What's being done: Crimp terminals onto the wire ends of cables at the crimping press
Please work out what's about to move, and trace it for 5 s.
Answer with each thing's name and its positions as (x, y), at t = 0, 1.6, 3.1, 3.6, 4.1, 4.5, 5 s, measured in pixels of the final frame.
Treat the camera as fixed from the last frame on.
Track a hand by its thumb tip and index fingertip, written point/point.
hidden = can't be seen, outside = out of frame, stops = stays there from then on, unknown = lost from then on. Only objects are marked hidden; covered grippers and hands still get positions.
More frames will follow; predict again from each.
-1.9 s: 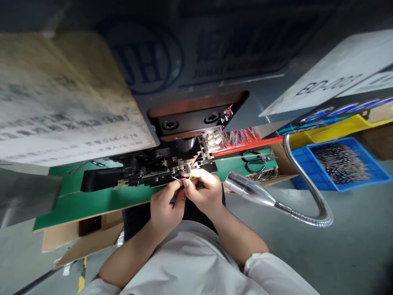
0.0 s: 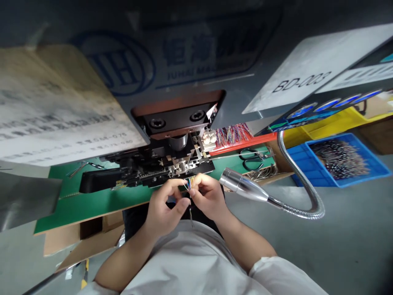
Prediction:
short cable with multicolored wire ends: (190, 193) (184, 200) hidden hidden hidden hidden hidden
short cable with multicolored wire ends: hidden hidden hidden hidden (95, 204) (157, 216) (178, 201)
left hand: (189, 198)/(187, 186) (183, 192)/(181, 197) (133, 227)/(137, 223) (73, 179)/(77, 172) (92, 205)/(98, 205) (155, 219)/(159, 223) (174, 203)/(176, 205)
right hand: (187, 189)/(194, 194) (182, 202)/(189, 206) unknown

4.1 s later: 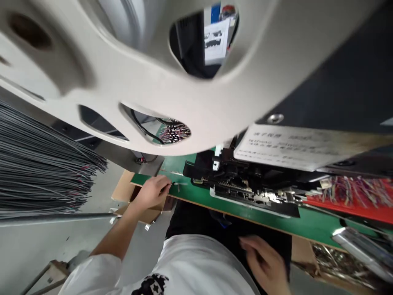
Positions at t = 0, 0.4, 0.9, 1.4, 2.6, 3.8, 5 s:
short cable with multicolored wire ends: (171, 184) (223, 225) (253, 226) (265, 217) (253, 229) (258, 207) (257, 204)
left hand: (170, 184)/(172, 187) (221, 227)/(218, 233) (252, 225)/(254, 228) (259, 225)/(275, 223) (266, 239)/(259, 240) (262, 217)/(259, 215) (262, 216)/(259, 215)

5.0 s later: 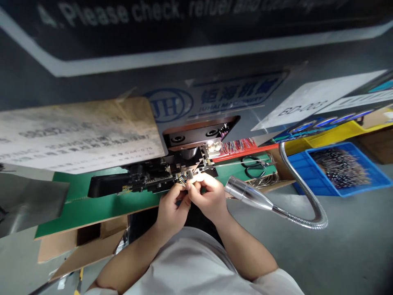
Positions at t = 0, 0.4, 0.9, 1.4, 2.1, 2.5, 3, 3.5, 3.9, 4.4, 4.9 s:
right hand: (189, 185)/(188, 185) (188, 186)/(193, 189) (188, 185)/(191, 192) (188, 188)/(185, 188) (186, 185)/(181, 179) (187, 184)/(183, 180) (188, 185)/(184, 183) (187, 184)/(186, 181) (189, 186)/(185, 184) (187, 188)/(186, 182) (190, 187)/(194, 190)

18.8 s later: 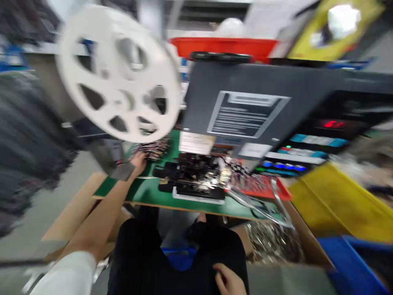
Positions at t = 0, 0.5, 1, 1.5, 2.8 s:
short cable with multicolored wire ends: hidden hidden (177, 238) (192, 259) (175, 254)
right hand: (218, 270)/(212, 266) (220, 272)/(214, 262) (181, 251)/(179, 237) (195, 260)/(192, 262) (176, 235)/(180, 237)

